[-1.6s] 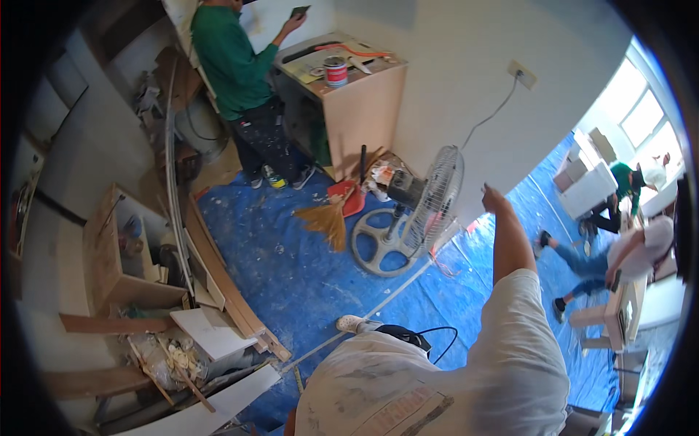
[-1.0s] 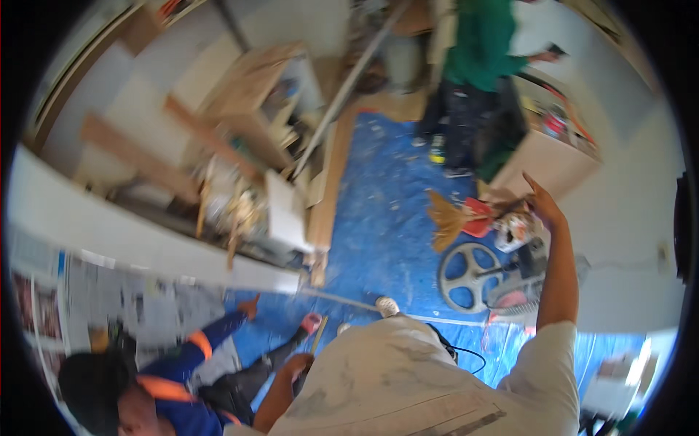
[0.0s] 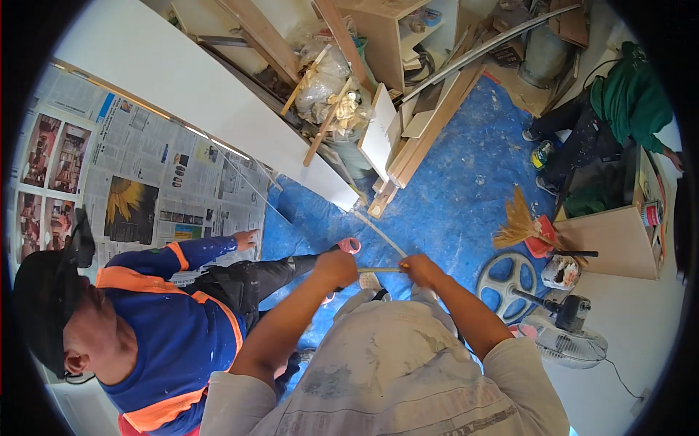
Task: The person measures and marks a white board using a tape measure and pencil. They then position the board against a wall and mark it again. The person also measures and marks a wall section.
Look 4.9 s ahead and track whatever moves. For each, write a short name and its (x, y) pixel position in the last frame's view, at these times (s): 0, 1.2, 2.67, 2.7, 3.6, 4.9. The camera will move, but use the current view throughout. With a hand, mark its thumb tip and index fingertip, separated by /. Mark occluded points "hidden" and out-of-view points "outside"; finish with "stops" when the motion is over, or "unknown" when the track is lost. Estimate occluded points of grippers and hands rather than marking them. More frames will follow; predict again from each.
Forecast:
yellow and black tape measure: (340, 286) (238, 234) (301, 286) (301, 290) (323, 325) (280, 205)
left hand: (349, 274)/(343, 272) (270, 245)/(267, 235) (297, 288)/(296, 284) (297, 294)/(295, 290) (316, 319)/(316, 319) (303, 200)/(301, 202)
right hand: (404, 272)/(402, 269) (423, 223)/(420, 221) (463, 242)/(460, 240) (463, 243)/(461, 241) (423, 243)/(421, 241) (461, 281)/(459, 277)

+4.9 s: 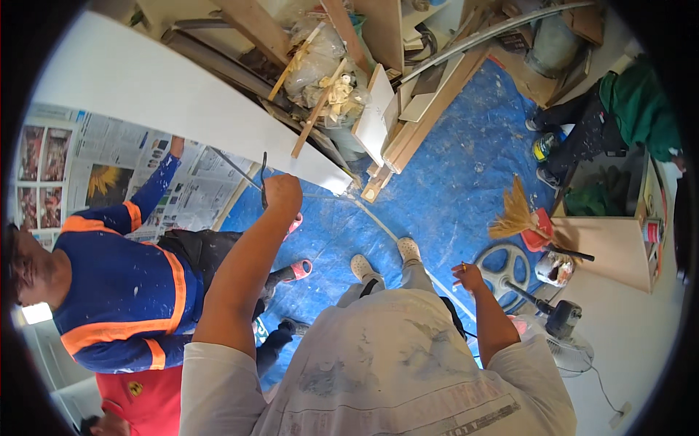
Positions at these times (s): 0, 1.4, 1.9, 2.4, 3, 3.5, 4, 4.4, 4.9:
yellow and black tape measure: (265, 196) (278, 347) (275, 323) (276, 313) (281, 301) (318, 286) (348, 239) (335, 219) (329, 223)
yellow pencil: hidden hidden hidden hidden hidden (415, 194) (403, 126) (396, 126) (384, 125)
left hand: (290, 190)/(287, 193) (276, 335)/(274, 336) (281, 305)/(267, 302) (280, 298)/(278, 298) (285, 289)/(291, 292) (319, 271)/(325, 273) (351, 226)/(353, 231) (339, 208)/(341, 212) (330, 209)/(333, 212)
right hand: (453, 274)/(452, 270) (323, 218)/(319, 196) (403, 253)/(403, 247) (404, 330)/(409, 324) (414, 290)/(421, 298) (408, 198)/(412, 204) (394, 122)/(396, 132) (394, 106)/(396, 113) (394, 102)/(395, 106)

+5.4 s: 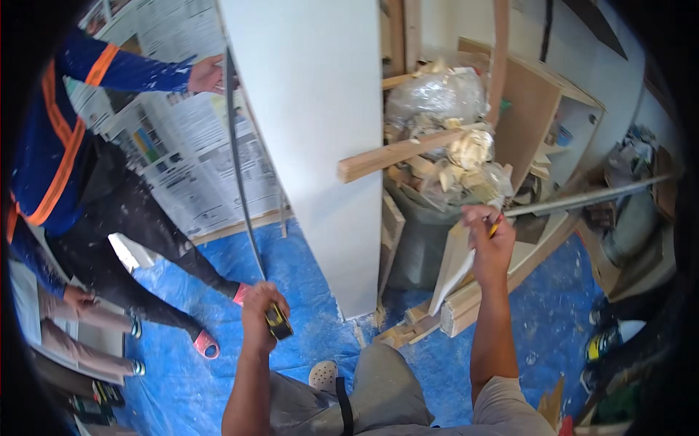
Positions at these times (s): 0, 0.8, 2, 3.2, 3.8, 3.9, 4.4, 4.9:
yellow and black tape measure: (278, 323) (158, 291) (248, 283) (232, 290) (220, 296) (219, 295) (210, 297) (191, 320)
yellow pencil: (493, 229) (382, 295) (361, 321) (260, 418) (301, 284) (314, 291) (324, 305) (266, 282)
thin pale wood-grain board: hidden hidden hidden (113, 268) (113, 268) (113, 268) (113, 268) (188, 251)
left hand: (268, 286)/(274, 296) (133, 282)/(140, 272) (228, 263)/(235, 259) (210, 272)/(217, 265) (198, 280)/(205, 273) (198, 279)/(205, 272) (184, 278)/(192, 278) (163, 305)/(168, 300)
right hand: (472, 213)/(465, 212) (354, 297)/(353, 294) (340, 327)/(337, 323) outside (279, 284)/(271, 257) (295, 289)/(286, 268) (301, 308)/(298, 290) (247, 298)/(256, 266)

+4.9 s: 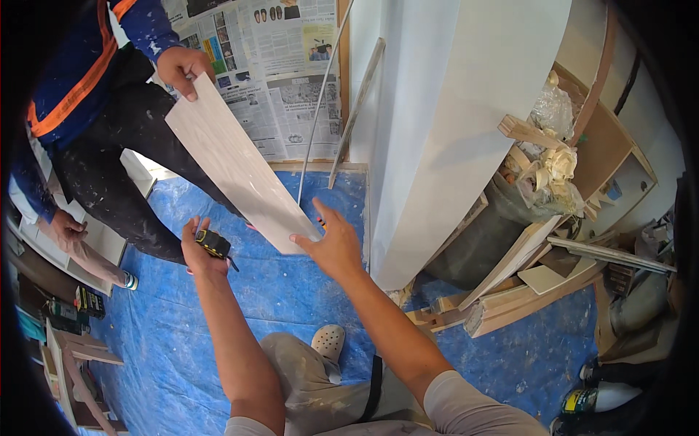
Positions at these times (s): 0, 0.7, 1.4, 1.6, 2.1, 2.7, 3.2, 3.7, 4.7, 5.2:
yellow and black tape measure: (214, 244) (273, 282) (355, 296) (372, 291) (390, 280) (404, 288) (415, 285) (412, 284) (404, 284) (401, 283)
yellow pencil: (322, 223) (436, 292) (432, 268) (447, 251) (471, 241) (470, 245) (471, 244) (470, 244) (481, 283) (438, 290)
thin pale wood-grain board: (240, 166) (334, 250) (375, 271) (385, 262) (381, 256) (380, 255) (381, 255) (384, 253) (406, 249) (411, 249)
left hand: (188, 219)/(194, 216) (278, 239)/(285, 249) (326, 269)/(346, 269) (344, 262)/(366, 264) (360, 254)/(379, 253) (396, 250)/(392, 256) (407, 251)/(397, 260) (404, 248)/(402, 255) (399, 247)/(395, 249) (398, 248)/(392, 247)
right hand: (295, 235)/(316, 203) (413, 301)/(421, 293) (429, 269)/(432, 261) (441, 255)/(447, 245) (450, 244)/(463, 233) (451, 242)/(459, 231) (452, 240)/(459, 231) (448, 239)/(457, 229) (457, 266)/(461, 265) (461, 252)/(451, 256)

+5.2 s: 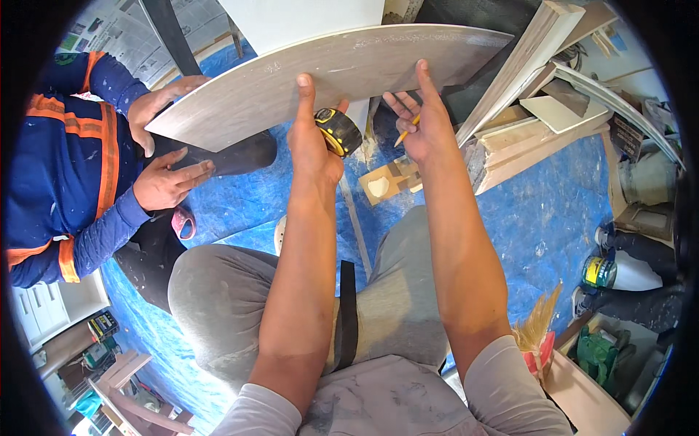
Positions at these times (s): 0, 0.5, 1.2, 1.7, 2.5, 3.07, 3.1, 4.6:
yellow and black tape measure: (339, 132) (342, 133) (354, 132) (351, 131) (349, 133) (347, 137) (347, 138) (179, 202)
yellow pencil: (407, 130) (412, 134) (342, 57) (326, 55) (361, 66) (421, 130) (421, 129) (351, 173)
thin pale wood-grain board: (328, 72) (328, 74) (316, 83) (312, 86) (325, 85) (335, 85) (335, 86) (222, 147)
left hand: (301, 77)/(312, 84) (302, 80)/(316, 87) (316, 80)/(331, 94) (317, 82)/(336, 94) (314, 85)/(326, 101) (315, 87)/(328, 105) (316, 88)/(329, 108) (146, 146)/(169, 145)
right hand: (426, 63)/(414, 78) (431, 68)/(411, 84) (325, 42)/(318, 41) (310, 49)/(307, 45) (351, 57)/(341, 55) (442, 80)/(419, 91) (442, 80)/(418, 91) (333, 156)/(329, 159)

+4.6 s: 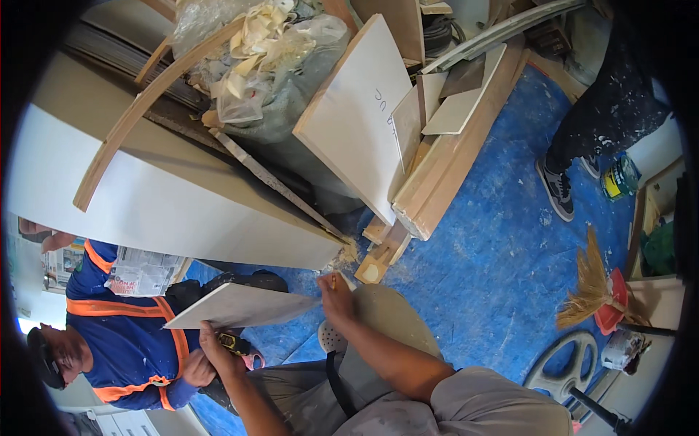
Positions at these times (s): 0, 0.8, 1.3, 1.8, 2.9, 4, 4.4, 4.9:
yellow pencil: (333, 281) (319, 306) hidden hidden hidden hidden hidden hidden
thin pale wood-grain board: (242, 306) (297, 308) outside hidden outside outside outside outside
left hand: (200, 321)/(212, 316) (301, 305)/(291, 301) outside unknown
right hand: (313, 278)/(315, 279) (303, 319)/(326, 308) outside unknown

